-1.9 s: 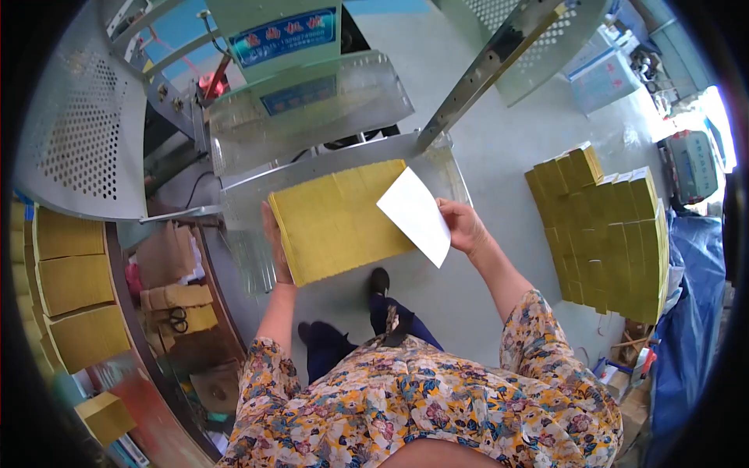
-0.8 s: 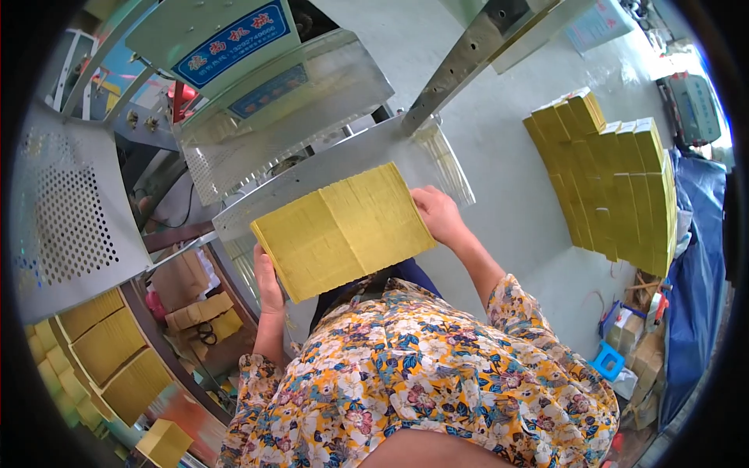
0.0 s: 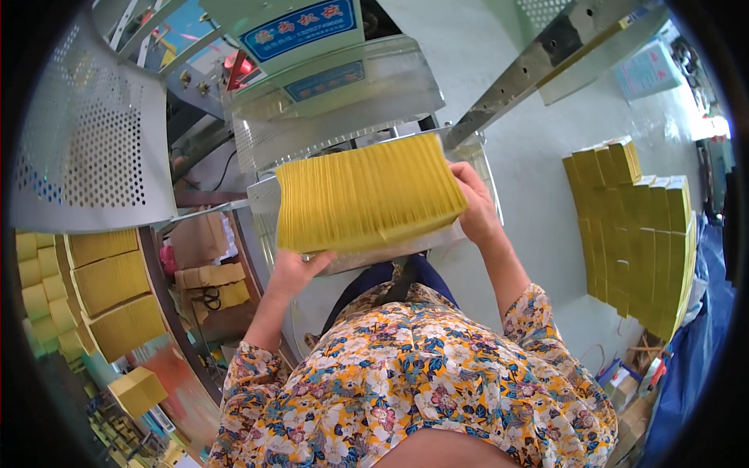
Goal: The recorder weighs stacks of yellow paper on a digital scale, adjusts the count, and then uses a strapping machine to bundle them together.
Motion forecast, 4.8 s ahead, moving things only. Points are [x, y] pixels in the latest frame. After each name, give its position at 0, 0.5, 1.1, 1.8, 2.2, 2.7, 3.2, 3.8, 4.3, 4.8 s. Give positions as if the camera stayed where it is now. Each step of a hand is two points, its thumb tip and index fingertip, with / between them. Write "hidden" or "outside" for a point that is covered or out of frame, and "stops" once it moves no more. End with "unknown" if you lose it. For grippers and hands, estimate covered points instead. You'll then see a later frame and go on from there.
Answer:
stack of yellow paper: [366, 197] [379, 163] [376, 180] [383, 187] [382, 177] [387, 205] [386, 202] [379, 202] [382, 204] [387, 203]
white paper sheet: hidden hidden hidden hidden hidden [453, 181] [449, 176] [443, 170] [446, 168] [458, 168]
left hand: [330, 255]/[325, 231] [360, 211]/[357, 201] [353, 232]/[340, 210] [352, 237]/[344, 226] [353, 227]/[339, 208] [317, 189]/[330, 206] [305, 210]/[317, 207] [300, 212]/[311, 210] [302, 216]/[315, 207] [310, 211]/[316, 192]
right hand: [447, 181]/[436, 182] [446, 151]/[435, 136] [448, 168]/[438, 150] [457, 168]/[446, 150] [452, 159]/[437, 147] [448, 172]/[439, 185] [460, 181]/[447, 178] [455, 186]/[443, 190] [457, 184]/[447, 178] [464, 186]/[453, 175]

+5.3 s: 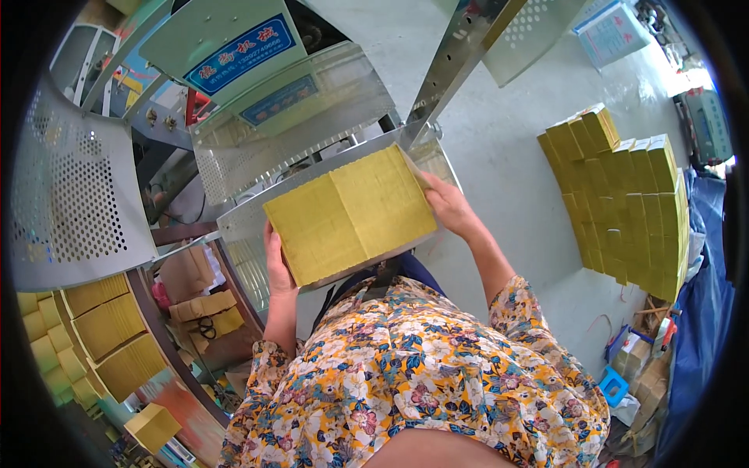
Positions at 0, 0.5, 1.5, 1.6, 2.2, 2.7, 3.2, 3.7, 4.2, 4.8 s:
stack of yellow paper: [349, 215] [346, 217] [349, 220] [353, 218] [346, 203] [329, 147] [327, 148] [328, 146] [335, 143] [328, 170]
red plastic strap: hidden hidden hidden hidden hidden hidden hidden [327, 132] [332, 134] [326, 166]
right hand: [430, 189]/[418, 172] [421, 192]/[411, 192] [419, 189]/[417, 203] [422, 190]/[420, 200] [409, 174]/[397, 165] [387, 116]/[374, 113] [386, 118]/[372, 114] [384, 114]/[371, 112] [391, 117]/[377, 116] [387, 140]/[372, 131]

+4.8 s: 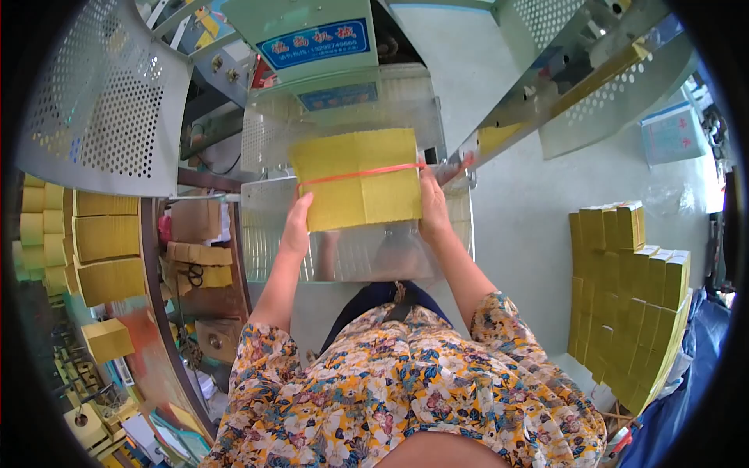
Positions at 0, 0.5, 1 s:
stack of yellow paper: [358, 179] [351, 229] [356, 230]
red plastic strap: [358, 174] [351, 226] [358, 225]
left hand: [304, 196]/[315, 181] [288, 254]/[290, 247] [295, 246]/[296, 246]
right hand: [422, 171]/[412, 157] [430, 216]/[426, 213] [419, 214]/[419, 212]

